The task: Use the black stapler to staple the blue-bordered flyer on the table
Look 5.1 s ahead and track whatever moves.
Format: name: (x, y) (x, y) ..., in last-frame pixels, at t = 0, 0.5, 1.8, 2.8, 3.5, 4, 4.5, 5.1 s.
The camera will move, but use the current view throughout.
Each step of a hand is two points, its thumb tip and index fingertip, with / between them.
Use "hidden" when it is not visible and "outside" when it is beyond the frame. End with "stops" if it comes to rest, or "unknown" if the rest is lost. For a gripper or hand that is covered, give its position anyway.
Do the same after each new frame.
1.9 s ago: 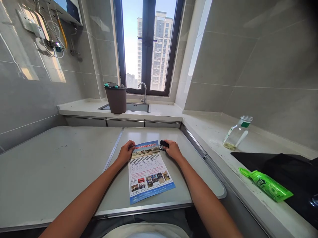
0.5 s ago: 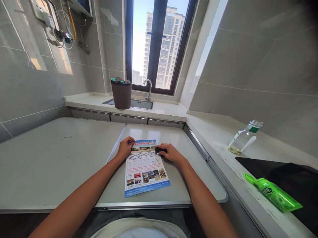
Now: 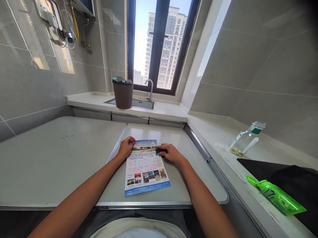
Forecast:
black stapler: (161, 151) (161, 151) (168, 149) (147, 151) (172, 153) stops
blue-bordered flyer: (146, 166) (146, 166) (145, 167) (150, 169) (174, 167) stops
right hand: (160, 153)/(155, 147) (160, 153)/(155, 148) (169, 150)/(166, 145) (149, 154)/(148, 150) (176, 141)/(173, 146) (168, 144)/(169, 144) (171, 145)/(171, 141) (172, 143)/(167, 140)

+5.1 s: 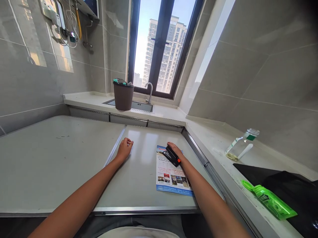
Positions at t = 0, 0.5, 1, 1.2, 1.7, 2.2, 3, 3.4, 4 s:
black stapler: (172, 156) (141, 152) (129, 153) stops
blue-bordered flyer: (172, 170) (139, 167) (127, 170) (124, 173) stops
left hand: (132, 142)/(131, 143) (118, 135)/(119, 137) (109, 133)/(112, 136) (109, 133)/(112, 136) (109, 133)/(111, 136) (109, 133)/(111, 136) (110, 133)/(111, 137) stops
right hand: (170, 147)/(165, 144) (140, 144)/(138, 140) (127, 144)/(128, 137) (126, 146)/(126, 138) (126, 146)/(128, 139) (128, 144)/(130, 137) (170, 147)/(169, 150) (169, 146)/(168, 150) (126, 157)/(128, 154)

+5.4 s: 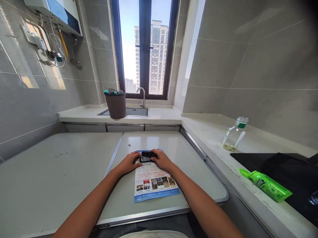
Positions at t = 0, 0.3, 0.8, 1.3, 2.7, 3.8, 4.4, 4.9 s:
black stapler: (148, 157) (149, 157) (150, 156) (150, 157) (147, 156) (152, 155) (150, 156) (155, 154)
left hand: (142, 165)/(142, 159) (142, 164)/(143, 160) (142, 162)/(142, 160) (142, 162)/(142, 160) (134, 156)/(136, 151) (138, 153)/(139, 149) (144, 160)/(146, 155) (145, 161)/(148, 156)
right hand: (152, 158)/(149, 153) (153, 160)/(151, 155) (156, 149)/(156, 154) (159, 150)/(158, 156) (147, 161)/(143, 163) (154, 156)/(156, 153) (146, 159)/(144, 154) (144, 162)/(140, 161)

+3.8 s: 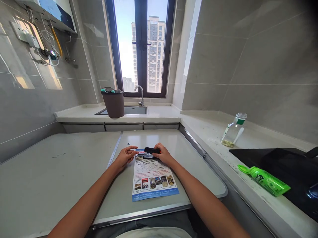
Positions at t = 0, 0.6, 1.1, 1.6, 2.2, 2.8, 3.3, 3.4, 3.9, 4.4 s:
small strip of staples: (128, 144) (128, 144) (128, 144) (128, 144) (128, 144) (128, 144) hidden hidden hidden (135, 153)
left hand: (137, 152)/(138, 148) (143, 158)/(145, 154) (143, 160)/(147, 154) (136, 148)/(137, 150) (135, 152)/(134, 153) (129, 152)/(128, 146) (130, 149)/(129, 142) (130, 148)/(131, 143) (128, 154)/(132, 153) (137, 152)/(139, 153)
right hand: (153, 154)/(155, 152) (144, 158)/(143, 153) (143, 161)/(139, 160) (164, 141)/(164, 142) (169, 147)/(167, 144) (170, 148)/(167, 144) (170, 148)/(167, 145) (170, 148)/(167, 145) (170, 148)/(167, 145) (169, 146)/(165, 146)

